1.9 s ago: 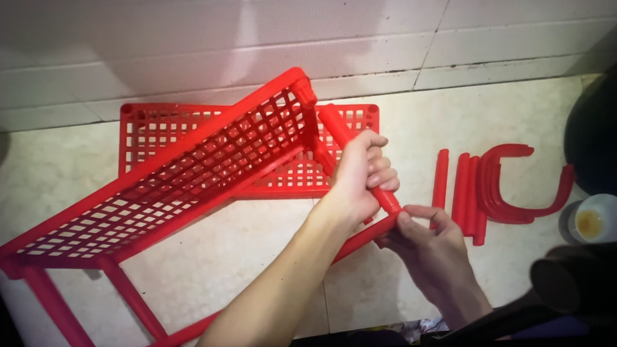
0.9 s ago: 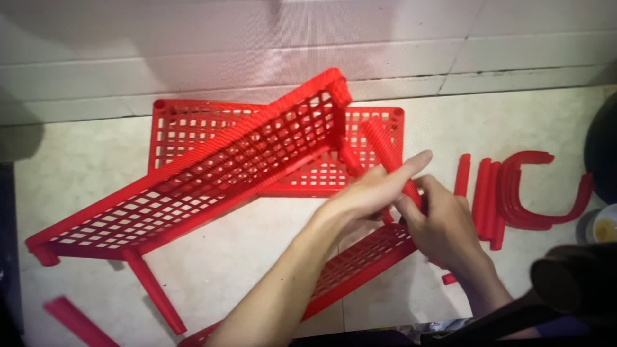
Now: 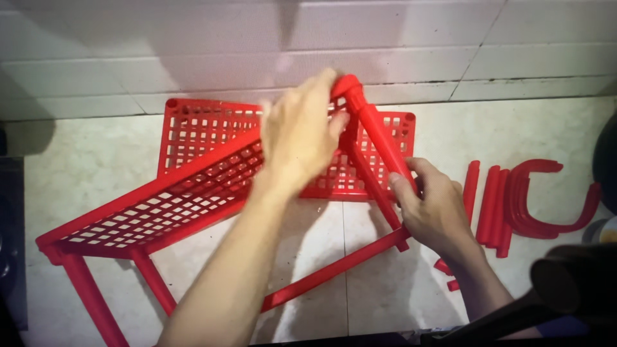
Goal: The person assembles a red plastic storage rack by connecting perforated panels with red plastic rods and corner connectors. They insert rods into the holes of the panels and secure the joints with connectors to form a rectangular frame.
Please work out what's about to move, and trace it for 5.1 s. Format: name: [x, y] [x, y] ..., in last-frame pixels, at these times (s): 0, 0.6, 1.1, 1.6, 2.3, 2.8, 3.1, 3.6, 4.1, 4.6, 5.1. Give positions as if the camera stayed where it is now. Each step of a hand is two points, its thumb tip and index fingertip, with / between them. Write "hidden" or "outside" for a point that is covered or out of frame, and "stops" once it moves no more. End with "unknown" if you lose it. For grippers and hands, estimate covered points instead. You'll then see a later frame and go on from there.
red perforated panel with rods: [214, 183] [212, 190] [213, 194] [228, 184] [283, 160] [291, 158] [308, 149] [312, 139] [312, 143] [305, 146] [308, 148]
red perforated panel with rods and corner pegs: [289, 293] [294, 295] [293, 298] [293, 300] [326, 280] [331, 280] [323, 277] [357, 260] [363, 255] [354, 253] [353, 252]
red plastic rod: [156, 284] [155, 291] [151, 297] [152, 297] [161, 318] stops
left hand: [343, 114]/[337, 82] [346, 111]/[344, 93] [354, 120]/[347, 96] [323, 126]/[316, 90] [159, 211]/[98, 205] [158, 217]/[144, 230] [171, 208]/[163, 217] [167, 199]/[184, 202] [176, 207]/[170, 180] [203, 195]/[192, 170] [192, 195]/[192, 179]
right hand: [396, 175]/[404, 164] [393, 178]/[402, 168] [394, 179]/[400, 168] [408, 177]/[415, 168] [462, 155]/[467, 153] [469, 155]/[482, 147] [434, 166]/[451, 143] [227, 265]/[242, 245] [218, 263]/[222, 256] [222, 257]/[227, 253] [222, 253]/[228, 253]

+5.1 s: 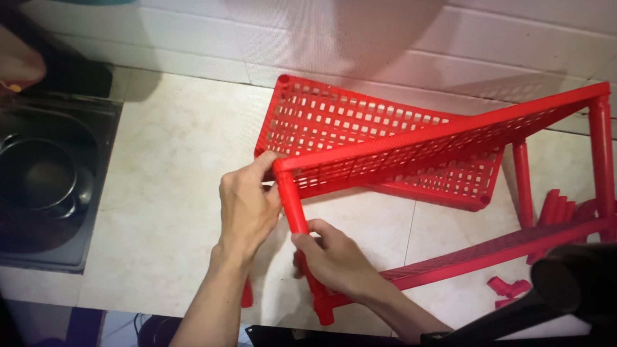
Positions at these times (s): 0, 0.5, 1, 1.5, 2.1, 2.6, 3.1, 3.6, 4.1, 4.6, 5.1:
red perforated panel with rods: [439, 145] [440, 144] [443, 141] [448, 137] [444, 137] [444, 137] [428, 138] [439, 120] [434, 135] [416, 138] [422, 130]
red perforated panel with rods and corner pegs: [468, 258] [469, 258] [474, 254] [478, 254] [485, 260] [485, 260] [473, 257] [460, 258] [481, 256] [462, 240] [476, 225]
left hand: [283, 172]/[285, 156] [287, 173]/[283, 161] [286, 175]/[283, 161] [287, 178]/[278, 147] [296, 238]/[283, 233] [291, 233]/[293, 233] [248, 178]/[273, 190] [284, 158]/[265, 168] [262, 157]/[264, 162] [263, 171]/[242, 155] [248, 201]/[266, 195]
right hand: [295, 234]/[293, 235] [296, 219]/[290, 229] [300, 216]/[291, 226] [299, 209]/[290, 221] [397, 201]/[388, 191] [504, 215]/[492, 208] [537, 226]/[556, 228] [509, 230]/[531, 234] [539, 214]/[559, 217] [585, 174]/[585, 187] [609, 143]/[597, 166]

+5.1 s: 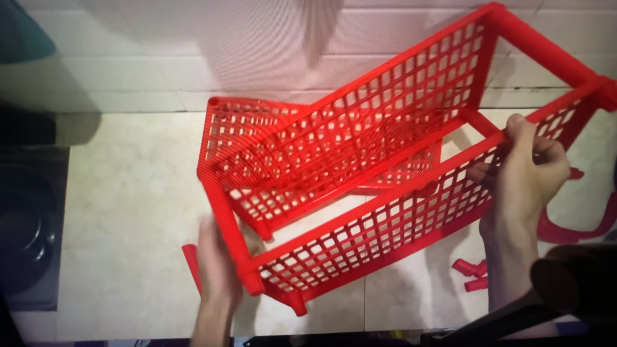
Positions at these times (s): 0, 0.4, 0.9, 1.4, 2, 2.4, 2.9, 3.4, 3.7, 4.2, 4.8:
red perforated panel with rods: [357, 130] [350, 132] [352, 196] [351, 235] [352, 223] [371, 230] [382, 244] [385, 249] [378, 254] [369, 266] [385, 268]
red perforated panel with rods and corner pegs: [415, 212] [408, 208] [377, 152] [342, 153] [328, 105] [342, 88] [351, 106] [364, 129] [362, 134] [342, 140] [339, 152]
left hand: [209, 221]/[232, 213] [287, 281]/[278, 262] [207, 194]/[215, 194] [162, 179]/[183, 174] [134, 135]/[166, 126] [148, 143]/[193, 144] [165, 149]/[213, 143] [200, 161]/[243, 167] [168, 166]/[229, 184] [345, 174]/[338, 164] [481, 148]/[487, 96]
right hand: [520, 118]/[518, 141] [527, 111]/[519, 132] [525, 153]/[516, 154] [469, 188]/[509, 171] [507, 152]/[500, 154] [538, 140]/[524, 150] [556, 126]/[549, 138] [546, 145]/[539, 161] [533, 159]/[526, 171] [525, 182]/[530, 178] [512, 180]/[531, 156]

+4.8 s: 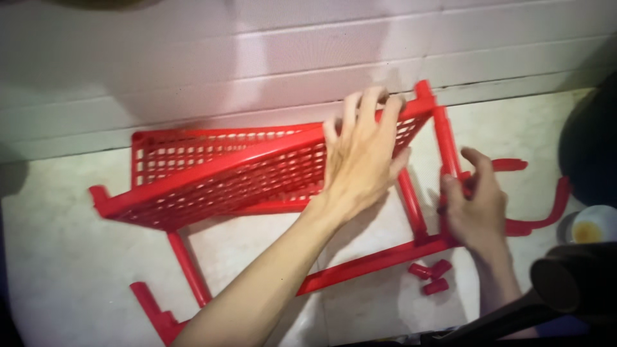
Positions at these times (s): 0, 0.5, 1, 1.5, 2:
left hand: [406, 150]/[401, 101] [411, 129]/[406, 97] [413, 124]/[408, 107] [418, 128]/[411, 103] [417, 128]/[412, 110]
right hand: [447, 176]/[463, 151] [443, 176]/[453, 151] [439, 178]/[448, 153] [439, 181]/[448, 155] [437, 183]/[448, 153]

